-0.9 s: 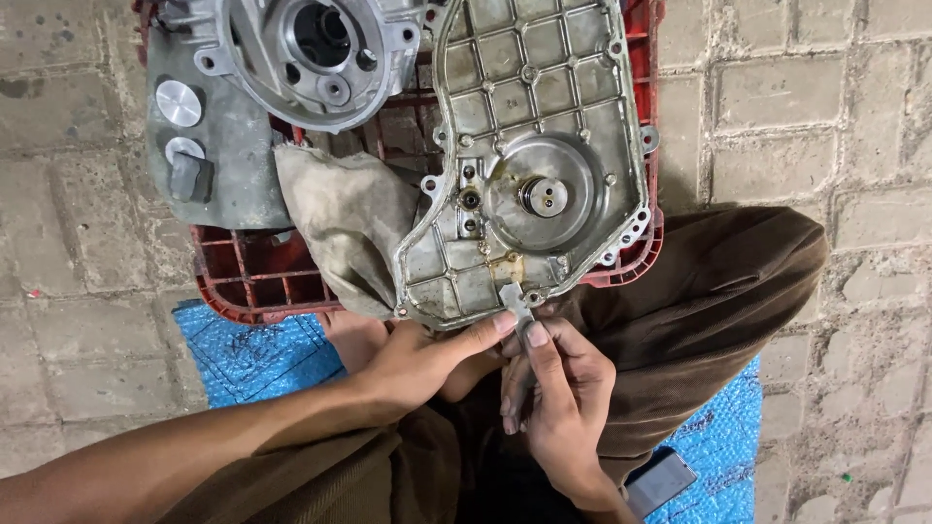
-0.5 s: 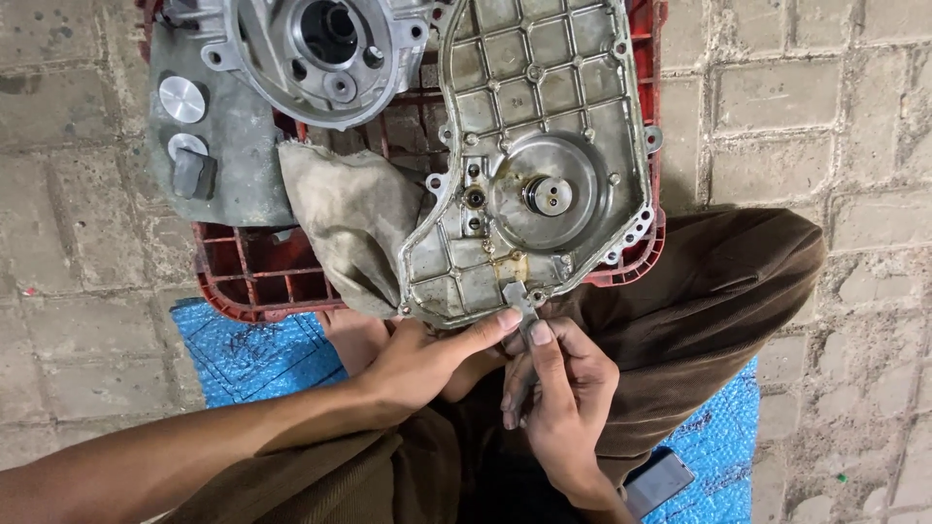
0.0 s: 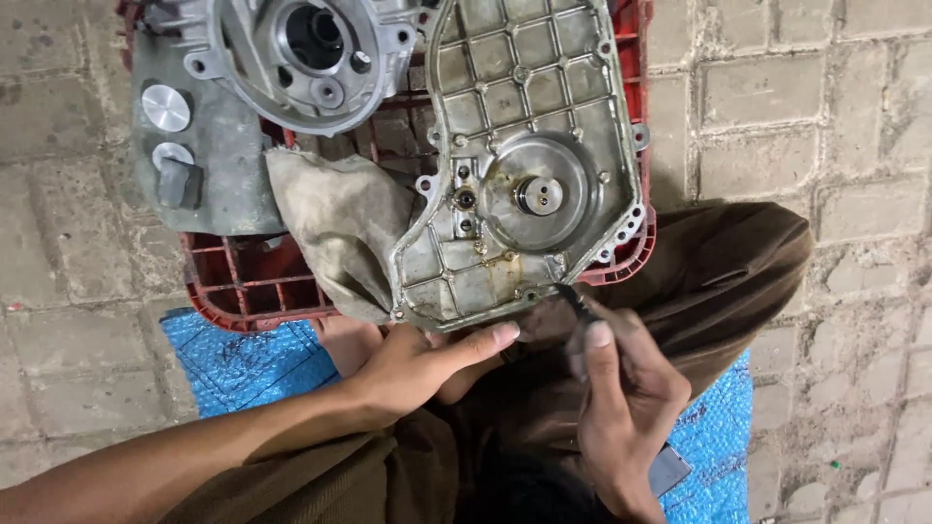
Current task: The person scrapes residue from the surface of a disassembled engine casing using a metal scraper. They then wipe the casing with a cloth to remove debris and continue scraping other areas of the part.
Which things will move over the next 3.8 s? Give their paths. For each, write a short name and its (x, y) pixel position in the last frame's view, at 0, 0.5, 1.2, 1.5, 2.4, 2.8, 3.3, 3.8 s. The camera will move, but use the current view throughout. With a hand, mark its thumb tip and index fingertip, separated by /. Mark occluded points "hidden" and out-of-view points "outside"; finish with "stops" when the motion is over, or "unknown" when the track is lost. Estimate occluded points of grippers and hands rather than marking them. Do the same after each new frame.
flat metal scraper blade: (577, 307) (571, 304) (554, 307) (544, 312) (518, 312) (524, 304) (517, 281) (458, 272)
dirty beige cloth: (338, 226) (338, 226) (338, 226) (338, 226) (338, 226) (338, 226) (318, 231) (246, 282)
left hand: (502, 344)/(520, 316) (497, 343)/(524, 324) (462, 300)/(525, 314) (460, 301)/(524, 318) (455, 314)/(505, 312) (451, 421)/(464, 394) (295, 241)/(255, 242) (155, 263)/(194, 317)
right hand: (592, 329)/(573, 299) (571, 316)/(594, 293) (561, 319)/(568, 315) (549, 322)/(557, 317) (522, 328)/(533, 326) (534, 329)/(541, 302) (527, 325)/(544, 273) (473, 319)/(479, 285)

